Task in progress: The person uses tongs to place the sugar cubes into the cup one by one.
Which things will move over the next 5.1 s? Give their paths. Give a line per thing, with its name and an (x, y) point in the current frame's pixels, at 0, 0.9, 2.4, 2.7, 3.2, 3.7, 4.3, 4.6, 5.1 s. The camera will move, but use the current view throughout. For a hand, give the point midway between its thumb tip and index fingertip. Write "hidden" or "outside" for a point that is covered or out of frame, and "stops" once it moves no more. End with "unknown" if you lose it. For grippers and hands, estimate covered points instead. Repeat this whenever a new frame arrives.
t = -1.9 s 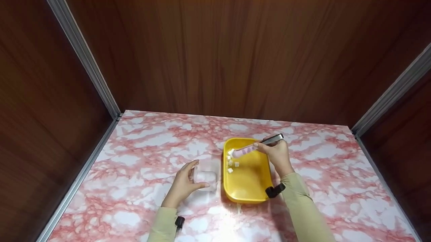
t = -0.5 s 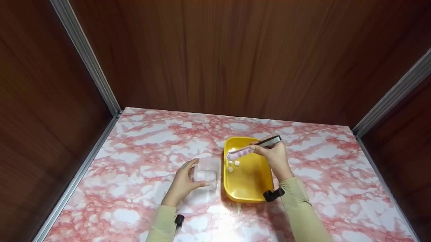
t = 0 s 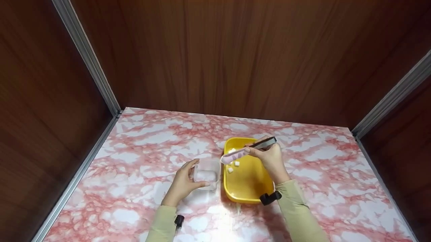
pink-tipped metal tongs: (249, 149) (234, 154) (230, 157) (232, 158) (238, 155) (244, 153) (249, 151) (253, 147) (256, 144)
white sugar cube: (222, 160) (209, 167) (202, 171) stops
right hand: (253, 144) (238, 149) (233, 154) (236, 153) (241, 149) (247, 147) (252, 145) (256, 141) (260, 138)

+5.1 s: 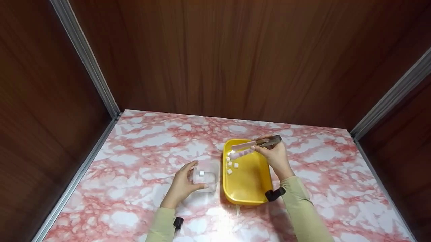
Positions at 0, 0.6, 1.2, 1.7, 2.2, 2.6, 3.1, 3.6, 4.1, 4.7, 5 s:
pink-tipped metal tongs: (255, 146) (256, 145) (255, 145) (255, 148) (254, 150) (253, 150) (253, 151) (252, 151) (248, 152) stops
right hand: (259, 140) (259, 139) (257, 140) (257, 143) (256, 146) (256, 146) (255, 147) (252, 149) (249, 150) stops

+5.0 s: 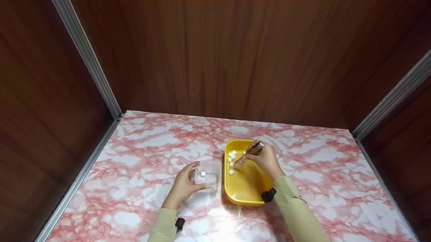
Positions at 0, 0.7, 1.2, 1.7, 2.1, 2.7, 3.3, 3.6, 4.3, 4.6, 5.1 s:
pink-tipped metal tongs: (249, 153) (254, 152) (258, 153) (259, 153) (261, 152) (262, 152) (259, 150) (256, 150) (246, 152) (240, 153) (231, 158)
right hand: (249, 151) (254, 150) (260, 149) (261, 148) (264, 147) (265, 147) (261, 146) (258, 146) (249, 146) (242, 149) (233, 154)

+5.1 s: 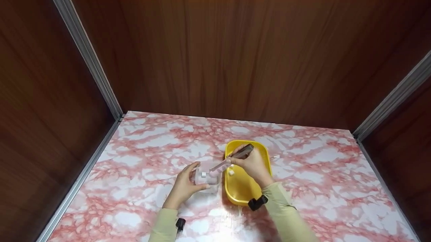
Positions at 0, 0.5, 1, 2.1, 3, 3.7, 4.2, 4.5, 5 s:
pink-tipped metal tongs: (232, 158) (229, 160) (228, 161) (236, 155) (250, 153) (257, 149) (257, 148) (257, 147) (258, 144)
right hand: (234, 155) (231, 157) (231, 158) (241, 148) (255, 144) (262, 142) (262, 140) stops

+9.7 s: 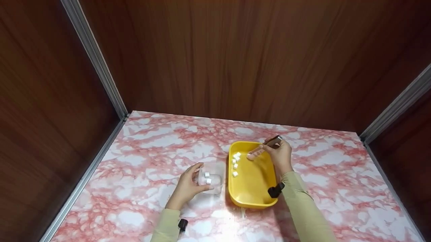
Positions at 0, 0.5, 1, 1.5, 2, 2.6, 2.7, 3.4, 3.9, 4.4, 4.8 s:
pink-tipped metal tongs: (264, 147) (268, 146) (270, 148) (272, 147) (271, 147) (271, 146) (270, 146) (265, 147) (257, 150) (248, 152) (240, 156)
white sugar cube: (249, 155) (249, 155) (249, 156) (248, 155) (247, 154) (245, 154) (245, 154) (238, 156) (229, 159) (223, 163) (217, 169)
right hand: (267, 142) (270, 141) (273, 141) (276, 141) (275, 140) (275, 140) (275, 140) (270, 140) (261, 143) (253, 145) (244, 150)

